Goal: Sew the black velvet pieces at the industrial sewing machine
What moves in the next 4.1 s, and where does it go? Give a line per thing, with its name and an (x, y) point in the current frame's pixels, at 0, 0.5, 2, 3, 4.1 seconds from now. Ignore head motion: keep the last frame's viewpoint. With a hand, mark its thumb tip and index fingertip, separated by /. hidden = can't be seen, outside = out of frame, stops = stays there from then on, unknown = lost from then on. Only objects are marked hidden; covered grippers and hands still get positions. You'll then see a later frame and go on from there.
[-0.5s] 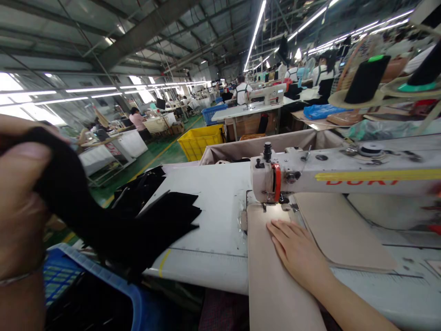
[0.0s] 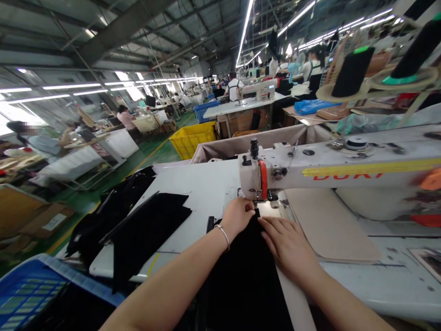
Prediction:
beige rounded panel: (288, 287) (286, 285) (275, 236) (269, 223) (267, 208)
black velvet piece with zipper: (245, 279) (241, 276) (236, 245) (233, 220) (230, 189)
left hand: (253, 213)/(255, 214) (252, 208)/(253, 210) (256, 327)/(271, 306) (255, 276)/(266, 272) (251, 221)/(259, 221)
right hand: (266, 235)/(259, 219) (264, 235)/(258, 216) (281, 275)/(267, 251) (278, 267)/(264, 245) (269, 238)/(262, 223)

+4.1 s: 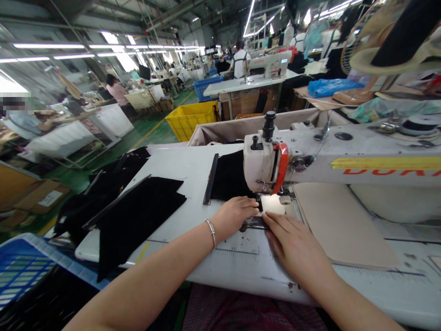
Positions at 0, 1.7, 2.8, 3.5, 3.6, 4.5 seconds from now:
beige rounded panel: (271, 202) (245, 128) hidden hidden hidden hidden
black velvet piece with zipper: (230, 177) (225, 135) hidden hidden hidden hidden
beige rounded panel: (341, 225) (342, 216) (278, 276) (266, 260) (263, 256) (266, 272)
left hand: (251, 214)/(260, 214) (254, 198)/(260, 194) (249, 246)/(252, 230) (250, 218)/(260, 206) (225, 202)/(236, 193) unknown
right hand: (270, 234)/(264, 216) (336, 242)/(325, 218) (314, 316)/(305, 265) (292, 258)/(288, 234) (283, 249)/(279, 231) (269, 227)/(259, 215)

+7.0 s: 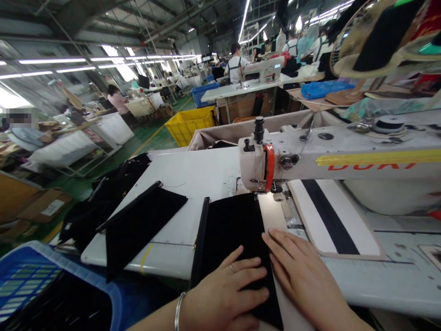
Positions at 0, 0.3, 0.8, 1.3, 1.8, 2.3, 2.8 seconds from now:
beige rounded panel: (275, 230) (273, 223) (270, 212) (270, 206) (267, 199) (267, 196) (267, 195)
black velvet piece with zipper: (234, 239) (231, 227) (230, 209) (229, 191) (228, 175) (225, 171) (224, 170)
left hand: outside/(271, 298) (255, 298)/(265, 275) (252, 262)/(262, 259) (251, 233)/(261, 231) (248, 205)/(255, 207) (248, 199)/(254, 200) (246, 197)/(254, 200)
right hand: (275, 259)/(264, 236) (273, 256)/(262, 234) (271, 251)/(261, 230) (271, 243)/(262, 223) (266, 223)/(259, 208) (265, 217)/(258, 202) (266, 217)/(259, 202)

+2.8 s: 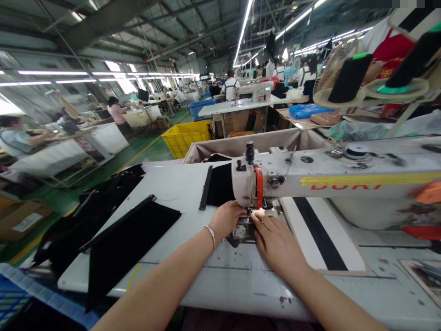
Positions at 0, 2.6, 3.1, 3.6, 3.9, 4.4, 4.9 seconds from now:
beige panel with black-and-white striped side: (319, 233) (257, 276) (262, 282) (263, 288) (279, 306) (279, 302) (279, 300)
black velvet piece with zipper: (126, 245) (112, 243) (109, 246) outside (231, 301) (234, 290) (234, 288)
left hand: (240, 212)/(248, 215) (174, 215)/(175, 213) (171, 216)/(173, 217) (129, 185)/(141, 175) (245, 222)/(248, 221) (244, 214)/(246, 216) (245, 230)/(250, 223)
right hand: (259, 233)/(252, 217) (260, 249)/(253, 239) (260, 245)/(251, 235) (260, 244)/(250, 229) (260, 242)/(252, 225) stops

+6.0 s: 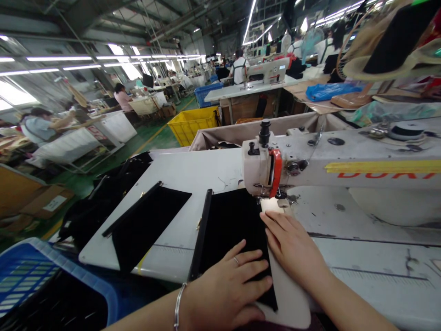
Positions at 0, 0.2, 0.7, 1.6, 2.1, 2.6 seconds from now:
beige panel with black-and-white striped side: (281, 271) (276, 257) (270, 208) (270, 205) stops
black velvet piece with zipper: (233, 234) (231, 223) (232, 206) (230, 178) (228, 174) (228, 173)
left hand: (267, 321)/(277, 285) (259, 290)/(274, 279) (257, 256)/(270, 254) (254, 210)/(260, 213) (251, 204)/(257, 207) (250, 202)/(257, 205)

